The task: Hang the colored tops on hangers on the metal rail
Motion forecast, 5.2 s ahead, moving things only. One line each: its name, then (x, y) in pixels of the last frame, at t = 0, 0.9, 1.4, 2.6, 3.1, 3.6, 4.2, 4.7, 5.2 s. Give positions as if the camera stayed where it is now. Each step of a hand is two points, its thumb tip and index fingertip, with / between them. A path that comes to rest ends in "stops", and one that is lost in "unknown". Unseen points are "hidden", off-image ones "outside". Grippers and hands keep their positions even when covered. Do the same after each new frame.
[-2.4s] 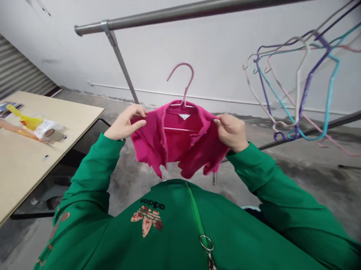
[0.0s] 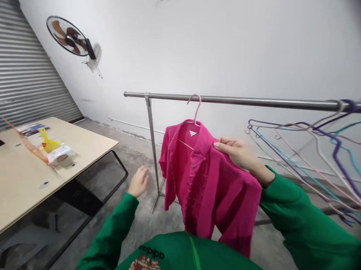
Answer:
magenta shirt: (206, 184) (153, 151) (193, 161) stops
pink hanger: (195, 122) (164, 107) hidden hidden hidden (167, 105) stops
navy jacket: hidden hidden outside hidden hidden outside outside outside (239, 260)
white hanger: (310, 154) (310, 154) (310, 154) (310, 154) (310, 154) (310, 154) (310, 154) (310, 154) (307, 130)
left hand: (147, 175)/(149, 170) (141, 194)/(145, 195) (181, 209)/(183, 210) outside unknown
right hand: (209, 145)/(211, 149) (164, 126)/(163, 129) (206, 226)/(210, 229) unknown

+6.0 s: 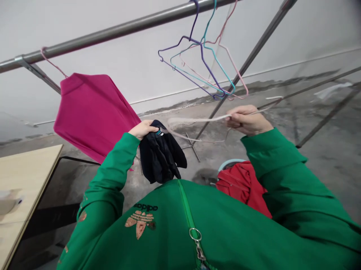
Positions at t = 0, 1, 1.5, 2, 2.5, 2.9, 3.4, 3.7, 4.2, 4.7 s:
navy jacket: (160, 154) (186, 153) (173, 145) (185, 146) (174, 144) (163, 144) (169, 145) (164, 141) (163, 143) (179, 146)
white hanger: (217, 124) (188, 145) (192, 132) (187, 130) (202, 119) (202, 123) (166, 127) (163, 123) (174, 121) (179, 119)
left hand: (160, 131)/(161, 127) (148, 133)/(153, 127) (152, 127)/(150, 128) (175, 135)/(173, 116) (174, 114)/(176, 109) (168, 113)/(168, 110) (142, 125)/(141, 124) (140, 121)/(142, 114) (148, 122)/(152, 116) (145, 131)/(144, 115)
right hand: (228, 118)/(223, 121) (185, 134)/(187, 134) (188, 120)/(191, 121) (181, 121)/(183, 121) (211, 110)/(213, 107) (182, 153)/(183, 142) (198, 122)/(192, 119) (200, 128)/(194, 123) (196, 132)/(193, 122) (205, 127)/(197, 123)

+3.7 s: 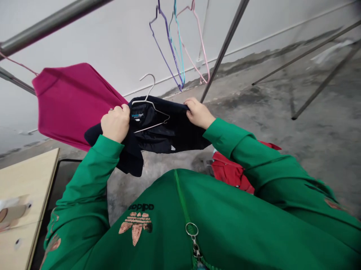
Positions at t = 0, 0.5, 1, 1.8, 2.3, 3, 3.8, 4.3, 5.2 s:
navy jacket: (152, 131) (151, 133) (169, 133) (172, 133) (173, 127) (167, 134) (143, 123) (124, 123) (117, 108)
white hanger: (146, 113) (156, 109) (158, 107) (170, 105) (167, 95) (157, 106) (58, 50) (62, 62) hidden
red collared shirt: (232, 171) (232, 171) (232, 171) (232, 171) (232, 171) (232, 171) (232, 171) (241, 163) (252, 152)
left hand: (123, 114)/(125, 107) (130, 114)/(135, 108) (129, 123)/(127, 108) (124, 130)/(125, 118) (131, 113)/(130, 114) (123, 110)/(123, 111) (130, 163)/(132, 160) (134, 168)/(137, 167) (182, 164)/(181, 166)
right hand: (187, 113)/(181, 109) (183, 118)/(180, 108) (190, 111)/(182, 109) (204, 109)/(199, 111) (200, 109)/(195, 112) (189, 125)/(188, 127) (104, 81)/(103, 85) (90, 88)/(94, 88) (246, 162)/(262, 163)

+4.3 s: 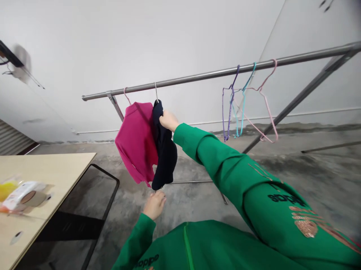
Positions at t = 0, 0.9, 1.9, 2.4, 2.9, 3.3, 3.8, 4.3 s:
navy jacket: (164, 149) (223, 146) stops
red collared shirt: (336, 264) (346, 253) hidden outside (300, 210) (350, 235) hidden (292, 255)
purple hanger: (228, 106) (228, 106) (228, 106) (228, 106) (228, 106) (228, 106) (228, 106) (235, 103)
left hand: (164, 198)/(166, 199) (224, 220)/(221, 222) unknown
right hand: (160, 117)/(161, 117) (329, 266)/outside outside (342, 221)/(316, 206) (243, 175)/(229, 154) (267, 178)/(241, 158) (224, 119)/(227, 112) (231, 102)/(227, 99)

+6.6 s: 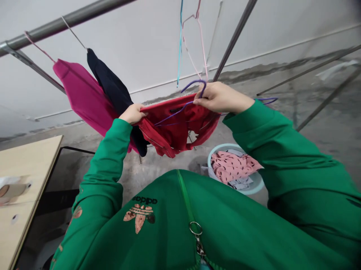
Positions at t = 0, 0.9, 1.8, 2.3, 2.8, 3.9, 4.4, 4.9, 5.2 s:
red collared shirt: (176, 124) (174, 129) (155, 130) (158, 136) (164, 126) (167, 126) (178, 133) (178, 128) (180, 131)
purple hanger: (200, 105) (184, 114) (190, 103) (171, 114) (165, 106) (170, 107) (180, 111) (191, 100) (188, 103)
left hand: (148, 117)/(148, 116) (157, 118)/(161, 116) (156, 105)/(159, 105) (141, 119)/(142, 114) (136, 113)/(139, 107) (134, 116)/(137, 104) (138, 133)/(136, 120) (126, 131)/(123, 135) (135, 132)/(134, 128)
right hand: (192, 104)/(197, 105) (186, 106)/(187, 108) (178, 141)/(179, 139) (192, 120)/(186, 118) (204, 115)/(203, 110) (197, 115)/(192, 115) (210, 114)/(204, 116) (221, 109)/(216, 110) (221, 108)/(214, 109)

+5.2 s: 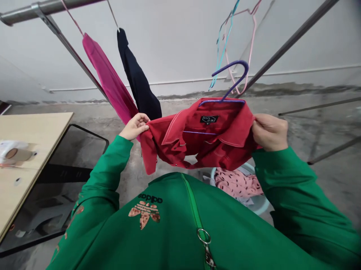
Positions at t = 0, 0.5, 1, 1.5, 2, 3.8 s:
red collared shirt: (197, 137) (193, 136) (191, 134) (190, 141) (196, 146) (215, 150)
purple hanger: (219, 109) (204, 113) (197, 111) (199, 121) (206, 126) (202, 110)
left hand: (150, 126)/(149, 122) (157, 123)/(159, 119) (161, 117)/(161, 116) (164, 123)/(165, 124) (173, 123)/(168, 128) (159, 120)/(161, 115)
right hand: (250, 122)/(242, 121) (235, 125)/(228, 127) (230, 126)/(221, 125) (228, 124)/(226, 109) (222, 102)/(221, 118) (285, 146)/(269, 143)

